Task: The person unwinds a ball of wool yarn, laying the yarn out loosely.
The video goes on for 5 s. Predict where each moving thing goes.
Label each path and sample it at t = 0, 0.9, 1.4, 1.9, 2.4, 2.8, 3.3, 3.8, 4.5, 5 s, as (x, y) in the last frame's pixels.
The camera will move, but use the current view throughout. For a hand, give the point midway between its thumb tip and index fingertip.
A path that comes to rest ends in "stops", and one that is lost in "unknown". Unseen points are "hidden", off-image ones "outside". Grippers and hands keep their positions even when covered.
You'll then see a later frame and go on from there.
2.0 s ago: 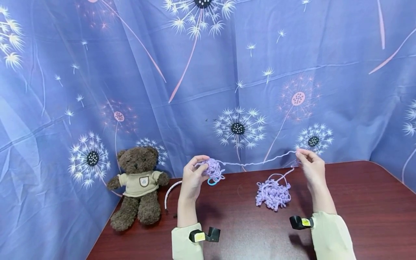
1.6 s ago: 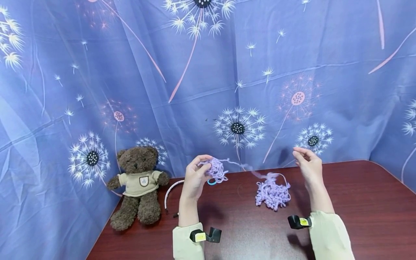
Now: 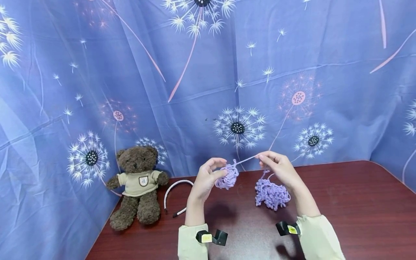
purple ball of wool yarn: (227, 176) (211, 170) (215, 170) (218, 170) (213, 165) (218, 166) (233, 176) (239, 175) (214, 162) (208, 166)
left hand: (228, 168) (210, 165) (214, 165) (216, 165) (210, 162) (214, 163) (231, 169) (235, 176) (216, 165) (210, 164)
right hand: (259, 158) (304, 148) (282, 156) (243, 168) (238, 172) (249, 163) (244, 162) (249, 158) (275, 149) (303, 146)

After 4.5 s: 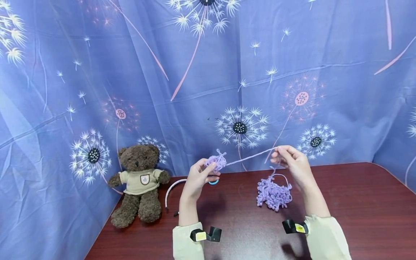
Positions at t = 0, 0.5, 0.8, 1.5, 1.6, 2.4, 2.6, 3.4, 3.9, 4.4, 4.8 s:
purple ball of wool yarn: (216, 162) (210, 166) (209, 165) (216, 164) (217, 164) (207, 160) (202, 154) (202, 162) (204, 166) stops
left hand: (218, 165) (212, 164) (210, 162) (217, 162) (218, 161) (208, 160) (203, 160) (205, 163) (205, 164) (205, 162) (209, 163)
right hand: (278, 149) (306, 147) (310, 148) (289, 149) (278, 150) (241, 170) (252, 164) (293, 150) (313, 148) (328, 149) (319, 150)

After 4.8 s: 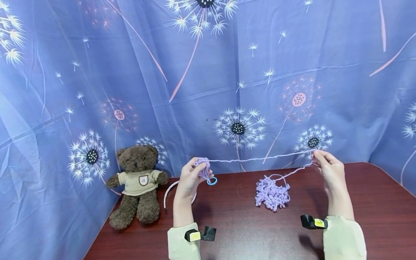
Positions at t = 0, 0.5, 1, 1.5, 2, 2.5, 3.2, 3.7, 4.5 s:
purple ball of wool yarn: (203, 168) (206, 168) (209, 168) (216, 169) (215, 168) (210, 167) (204, 167) stops
left hand: (207, 164) (211, 164) (214, 164) (222, 165) (221, 166) (215, 166) (209, 166) (203, 165) (207, 162)
right hand: (316, 151) (307, 150) (256, 157) (230, 173) (260, 155) (284, 150) (312, 150) (322, 150) (299, 151)

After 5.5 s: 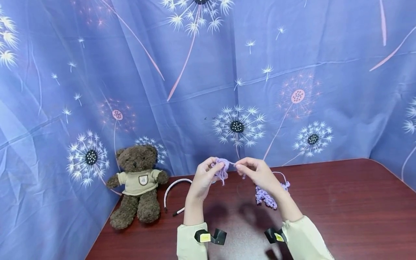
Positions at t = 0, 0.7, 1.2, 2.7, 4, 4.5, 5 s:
purple ball of wool yarn: (221, 168) (221, 165) (206, 162) (225, 170) (208, 159) (207, 165) (201, 166)
left hand: (225, 165) (221, 165) (212, 162) (225, 165) (215, 163) (209, 163) (203, 164)
right hand: (239, 167) (277, 149) (301, 147) (270, 148) (276, 149) (299, 147) (319, 144)

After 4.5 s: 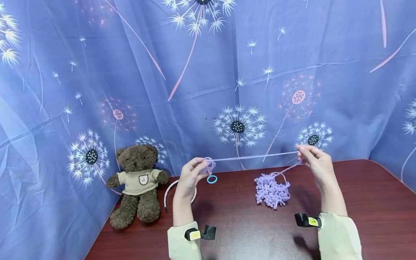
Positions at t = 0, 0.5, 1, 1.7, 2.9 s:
purple ball of wool yarn: (207, 165) (201, 166) (200, 162) (216, 163) (246, 167)
left hand: (210, 163) (204, 164) (205, 163) (221, 165) (244, 173)
right hand: (300, 148) (320, 144) (308, 146) (228, 171) (251, 156)

